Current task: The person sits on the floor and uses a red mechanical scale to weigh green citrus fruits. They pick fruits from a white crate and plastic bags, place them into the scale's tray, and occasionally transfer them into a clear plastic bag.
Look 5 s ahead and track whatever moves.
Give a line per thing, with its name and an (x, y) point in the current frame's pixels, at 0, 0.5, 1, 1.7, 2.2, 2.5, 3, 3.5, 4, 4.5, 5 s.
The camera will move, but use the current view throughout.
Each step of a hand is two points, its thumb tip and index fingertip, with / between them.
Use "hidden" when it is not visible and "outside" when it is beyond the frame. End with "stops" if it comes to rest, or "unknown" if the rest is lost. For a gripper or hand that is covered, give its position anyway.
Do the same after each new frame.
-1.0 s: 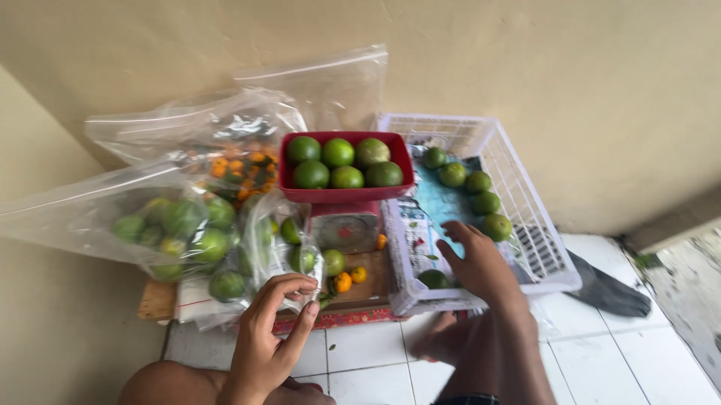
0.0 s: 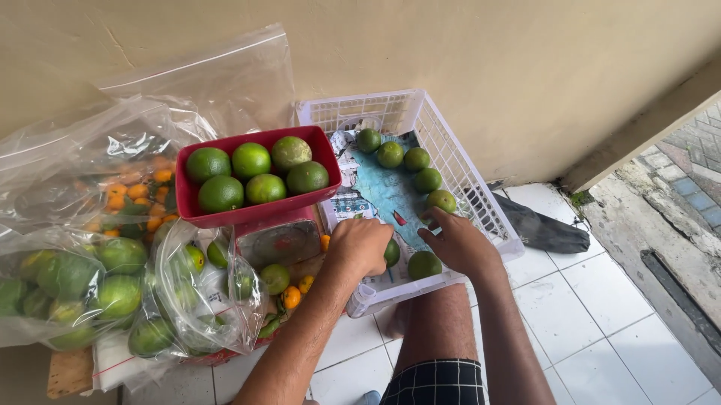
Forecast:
dark green citrus fruit: (368, 141) (368, 141) (368, 136) (362, 175) (410, 200) (385, 152) (313, 135) (313, 142) stops
large dark green citrus fruit: (388, 252) (387, 242) hidden hidden hidden hidden hidden hidden (396, 214) (272, 146) (248, 143)
left hand: (382, 260)/(380, 243) (382, 256)/(378, 234) (357, 213)/(357, 193) (359, 220)/(360, 203) (365, 232)/(362, 221) (367, 231)/(362, 225) (372, 234)/(363, 229) (373, 233)/(368, 222) (401, 233)/(393, 194) (297, 167)/(250, 109) (266, 161)/(243, 122)
right hand: (420, 232)/(424, 221) (421, 228)/(424, 215) (379, 163)/(368, 135) (362, 190)/(344, 168) (415, 211)/(405, 190) (395, 160)/(382, 129) (325, 143)/(312, 106) (451, 208)/(442, 195) (456, 216)/(446, 208) (454, 215)/(446, 207) (450, 213)/(443, 209)

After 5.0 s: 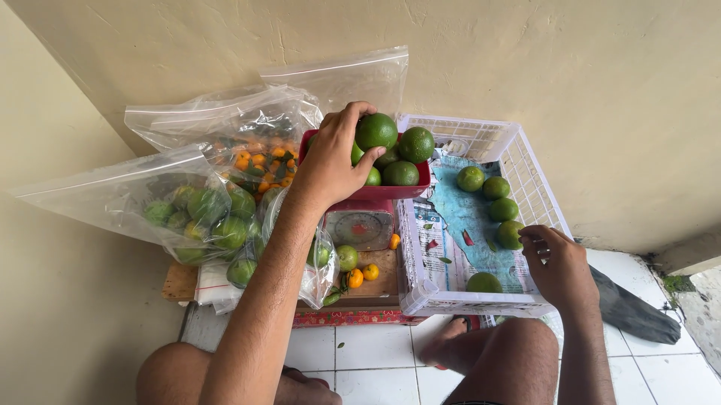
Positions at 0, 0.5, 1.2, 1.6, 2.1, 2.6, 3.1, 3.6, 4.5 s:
dark green citrus fruit: (416, 144) (416, 144) (416, 144) (479, 130) (466, 130) (450, 219) stops
large dark green citrus fruit: (376, 133) (491, 223) (445, 272) stops
left hand: (380, 152)/(374, 117) (481, 243)/(497, 196) (418, 233)/(426, 210) (323, 176)/(322, 158) (328, 176)/(326, 159) (329, 176)/(327, 159) (325, 178)/(324, 161) (304, 219)/(300, 194) (280, 252)/(282, 229)
right hand: (526, 242)/(519, 237) (527, 242)/(522, 233) (432, 165)/(440, 125) (469, 149)/(486, 106) (454, 146)/(470, 105) (447, 229)/(445, 208) (422, 244)/(421, 230) (429, 243)/(425, 238) (431, 219)/(432, 203)

